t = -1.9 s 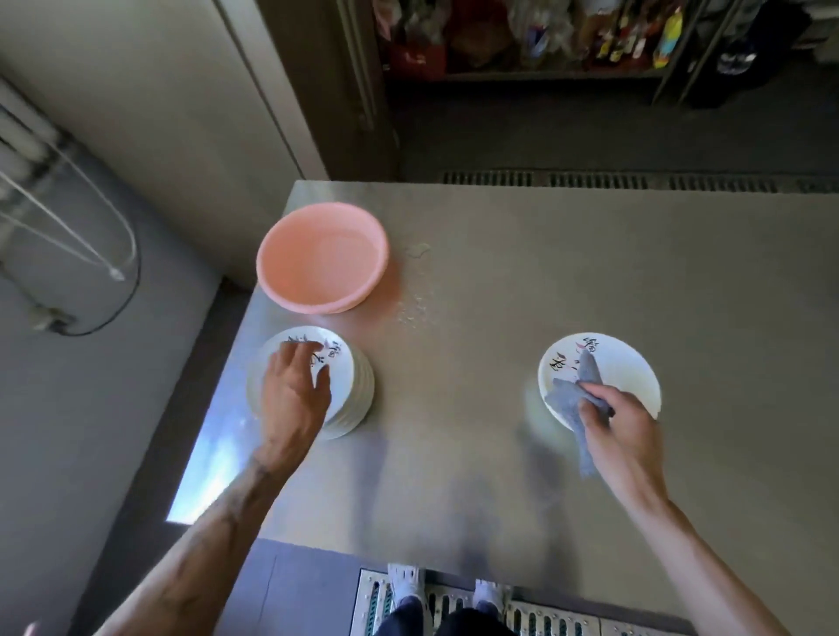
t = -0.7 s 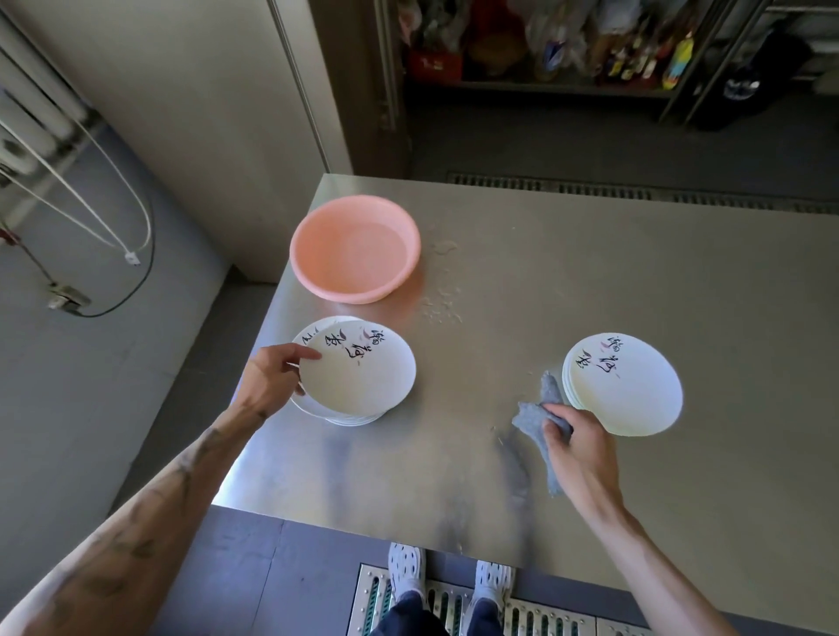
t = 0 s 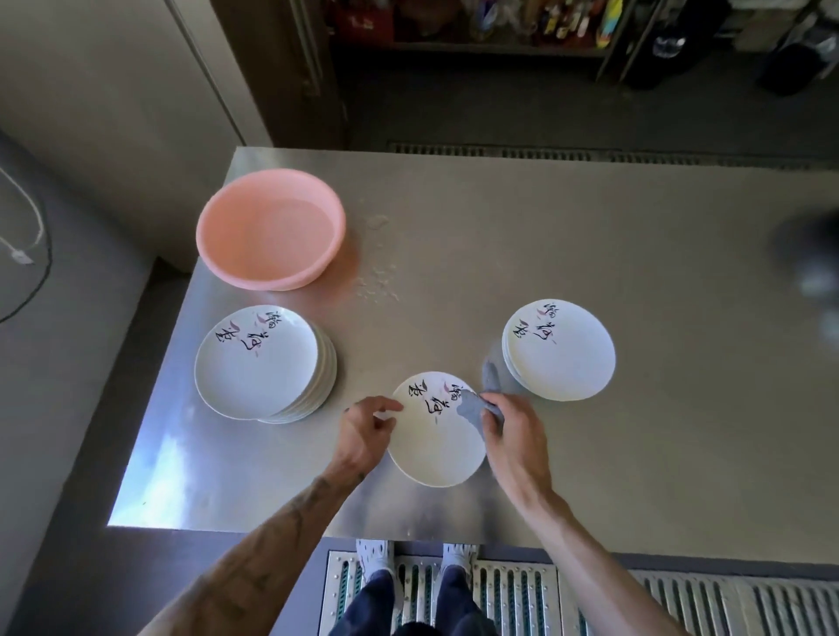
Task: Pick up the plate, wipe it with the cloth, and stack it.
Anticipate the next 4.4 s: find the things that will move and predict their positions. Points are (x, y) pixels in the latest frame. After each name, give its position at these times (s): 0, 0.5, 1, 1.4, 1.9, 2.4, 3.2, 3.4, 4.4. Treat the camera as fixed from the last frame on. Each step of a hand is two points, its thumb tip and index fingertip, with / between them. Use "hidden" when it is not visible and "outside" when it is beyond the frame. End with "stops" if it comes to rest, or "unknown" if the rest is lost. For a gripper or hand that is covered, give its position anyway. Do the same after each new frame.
gray wiping cloth: (480, 404) (426, 414) (424, 405) (430, 404) (410, 431) (439, 462) (409, 427) (434, 414) (454, 429)
left hand: (384, 427)/(400, 415) (418, 465)/(401, 405) (421, 468)/(397, 396) (422, 470)/(396, 396) (421, 473)/(397, 398) stops
right hand: (487, 413)/(479, 397) (428, 442)/(422, 414) (422, 429)/(421, 400) (433, 420)/(434, 393) (410, 448)/(406, 424) (446, 486)/(442, 456) (410, 441)/(401, 409) (442, 432)/(436, 388) (465, 446)/(465, 416)

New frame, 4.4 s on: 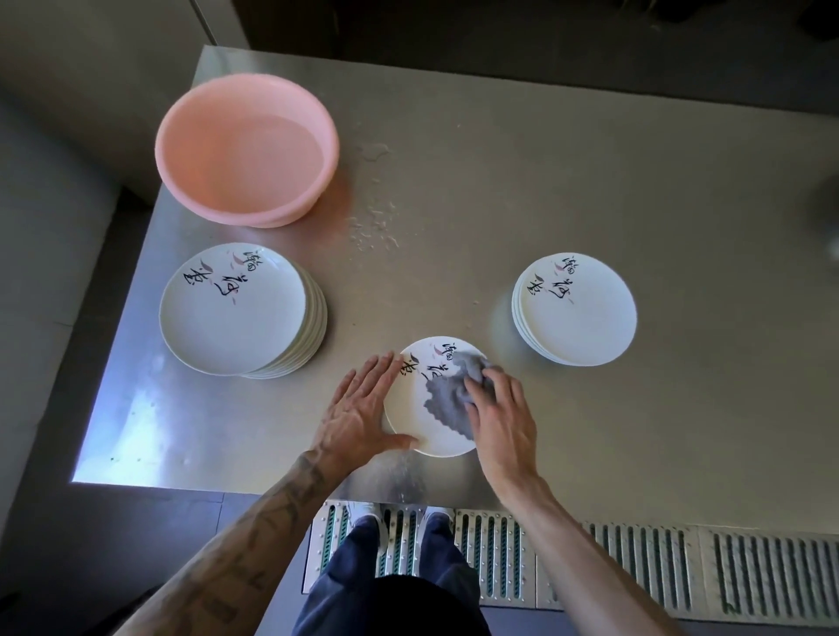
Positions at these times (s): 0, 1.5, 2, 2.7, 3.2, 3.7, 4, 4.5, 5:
gray wiping cloth: (455, 391) (513, 370) (458, 318) (499, 317) (497, 360) (500, 354) (509, 342) (435, 299) (470, 366)
white plate with calligraphy: (442, 396) (460, 375) (460, 413) (459, 389) (460, 361) (464, 336) (475, 349) (457, 386) (464, 337)
left hand: (420, 441)/(395, 355) (420, 403)/(430, 391) (421, 404)/(424, 392) (409, 388)/(413, 374) (408, 370)/(410, 359) (411, 351)/(414, 345) (420, 362)/(424, 352) (419, 373)/(426, 358) (419, 337)/(419, 338)
right hand: (466, 409)/(468, 377) (531, 379)/(531, 358) (468, 354)/(460, 322) (510, 322)/(499, 302) (488, 387)/(489, 349) (490, 379)/(498, 343) (512, 367)/(523, 329) (460, 334)/(445, 298) (467, 411)/(469, 374)

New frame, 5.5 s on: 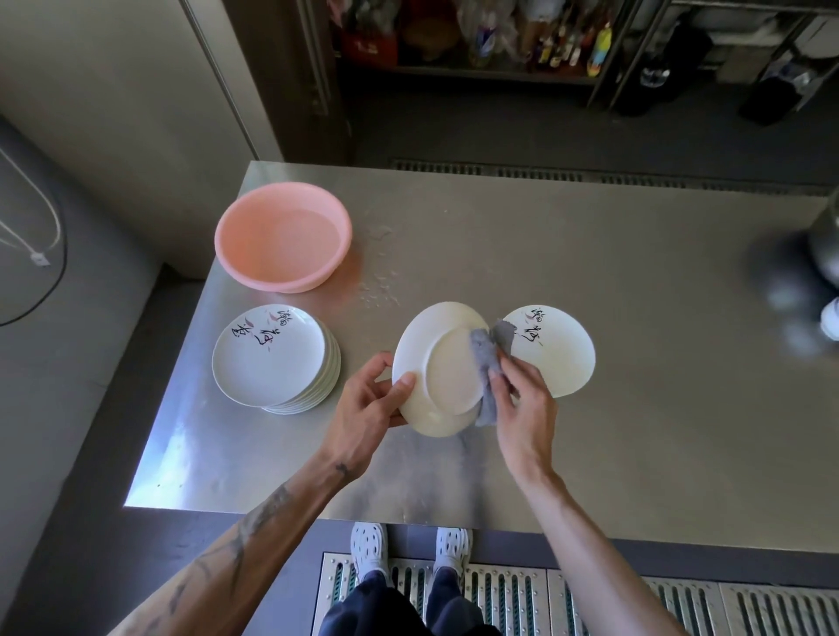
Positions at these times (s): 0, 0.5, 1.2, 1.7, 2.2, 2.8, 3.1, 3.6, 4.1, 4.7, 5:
gray wiping cloth: (489, 361) (506, 352) (583, 373) (590, 373) (595, 365) (615, 351) (539, 353) (466, 378) (479, 380) (449, 410) (428, 406)
white plate with calligraphy: (443, 368) (457, 366) (528, 353) (541, 355) (543, 352) stops
white plate with calligraphy: (269, 355) (269, 355) (269, 355) (269, 355) (269, 355) (269, 355) (269, 355) (275, 356) (281, 361) (424, 441) (425, 435)
left hand: (411, 375)/(415, 372) (418, 376)/(419, 377) (506, 362)/(507, 367) (524, 375)/(524, 349) (523, 388)/(526, 337) (532, 392)/(521, 327) (372, 342)/(370, 334) (231, 364)/(233, 341) (224, 352)/(242, 335) (374, 430)/(394, 412) (404, 469)/(388, 403)
right hand: (496, 372)/(491, 355) (520, 355)/(510, 361) (589, 373)/(584, 377) (595, 377)/(588, 373) (599, 367)/(592, 354) (616, 361)/(615, 348) (538, 366)/(537, 351) (469, 391)/(461, 379) (482, 395)/(474, 382) (453, 431)/(445, 414) (429, 424)/(426, 403)

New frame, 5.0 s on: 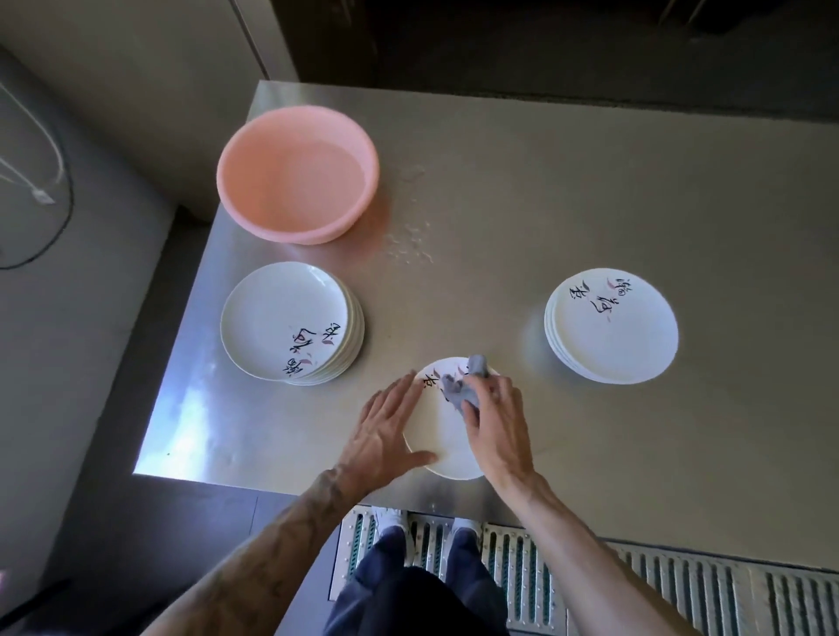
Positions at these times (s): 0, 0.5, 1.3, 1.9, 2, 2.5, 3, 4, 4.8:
gray wiping cloth: (464, 386) (430, 384) (472, 400) (442, 377) (468, 387) (452, 432) (425, 399) (479, 418) (475, 427)
right hand: (465, 407)/(463, 382) (418, 414)/(416, 396) (472, 426)/(475, 410) (442, 403)/(446, 378) (469, 410)/(474, 386) (455, 464)/(461, 448) (422, 419)/(421, 408) (478, 447)/(480, 428) (469, 460)/(474, 433)

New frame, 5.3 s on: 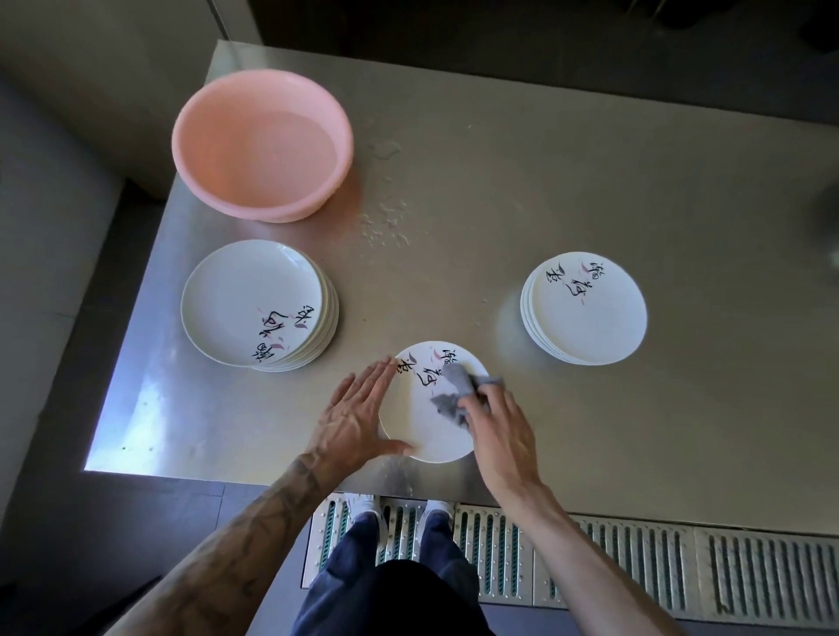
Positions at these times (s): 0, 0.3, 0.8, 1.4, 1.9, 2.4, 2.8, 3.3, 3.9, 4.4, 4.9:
gray wiping cloth: (461, 393) (414, 374) (495, 411) (475, 353) (410, 346) (484, 329) (503, 316) (512, 347) (480, 361) (508, 304) (417, 295)
white plate with calligraphy: (437, 401) (437, 402) (439, 405) (428, 392) (433, 401) (438, 383) (443, 369) (443, 360) (444, 326) (453, 341) (449, 360)
left hand: (415, 452)/(388, 358) (416, 451)/(390, 359) (415, 456)/(404, 384) (403, 387)/(391, 398) (408, 411)/(405, 387) (402, 401)/(402, 373) (407, 392)/(400, 360) (406, 387)/(402, 356) (416, 367)/(406, 350) (420, 368)/(412, 345) (426, 370)/(427, 340)
right hand: (462, 428)/(460, 393) (417, 403)/(409, 378) (498, 423)/(493, 410) (481, 365)/(477, 350) (424, 379)/(409, 367) (491, 323)/(478, 302) (507, 331)/(494, 309) (514, 361)/(512, 320) (473, 387)/(483, 341) (519, 324)/(511, 283) (453, 328)/(418, 290)

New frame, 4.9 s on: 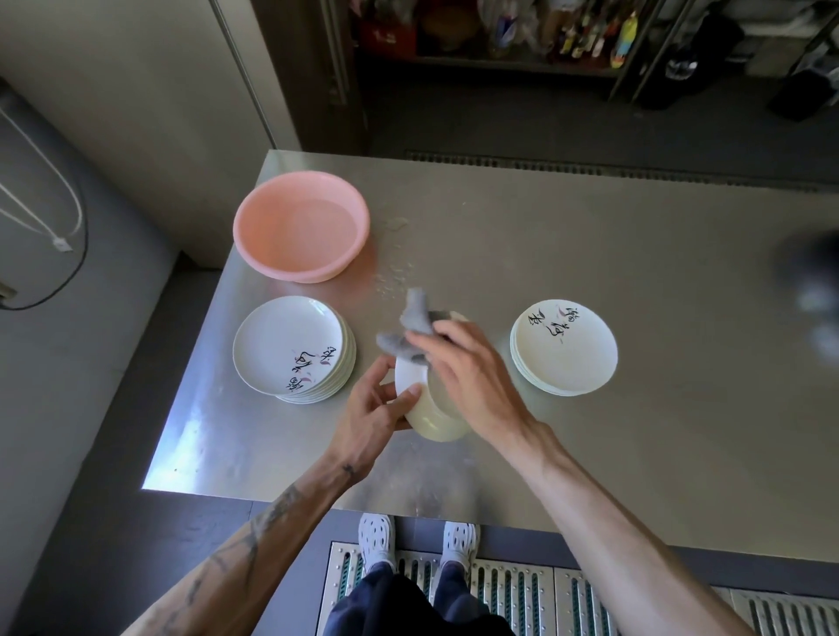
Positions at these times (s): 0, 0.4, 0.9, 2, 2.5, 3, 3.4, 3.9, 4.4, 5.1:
gray wiping cloth: (413, 330) (480, 336) (454, 379) (598, 362) (617, 366) (621, 367) (623, 366) (634, 353) (480, 377) (468, 398)
white plate with calligraphy: (437, 378) (440, 359) (450, 353) (539, 347) (564, 346) stops
white plate with calligraphy: (288, 345) (288, 345) (288, 345) (288, 345) (288, 345) (288, 345) (288, 345) (288, 345) (288, 345) (320, 356)
left hand: (420, 386)/(421, 364) (418, 378)/(416, 362) (431, 374)/(427, 365) (506, 371)/(510, 345) (552, 389)/(541, 329) (556, 387)/(548, 331) (562, 387)/(544, 313) (546, 381)/(528, 323) (272, 362)/(246, 330) (262, 353)/(279, 332)
right hand: (441, 355)/(414, 326) (492, 350)/(481, 328) (460, 393)/(463, 370) (610, 385)/(594, 355) (628, 386)/(613, 361) (634, 377)/(617, 360) (636, 376)/(618, 354) (644, 358)/(645, 329) (490, 375)/(491, 352) (479, 397)/(478, 373)

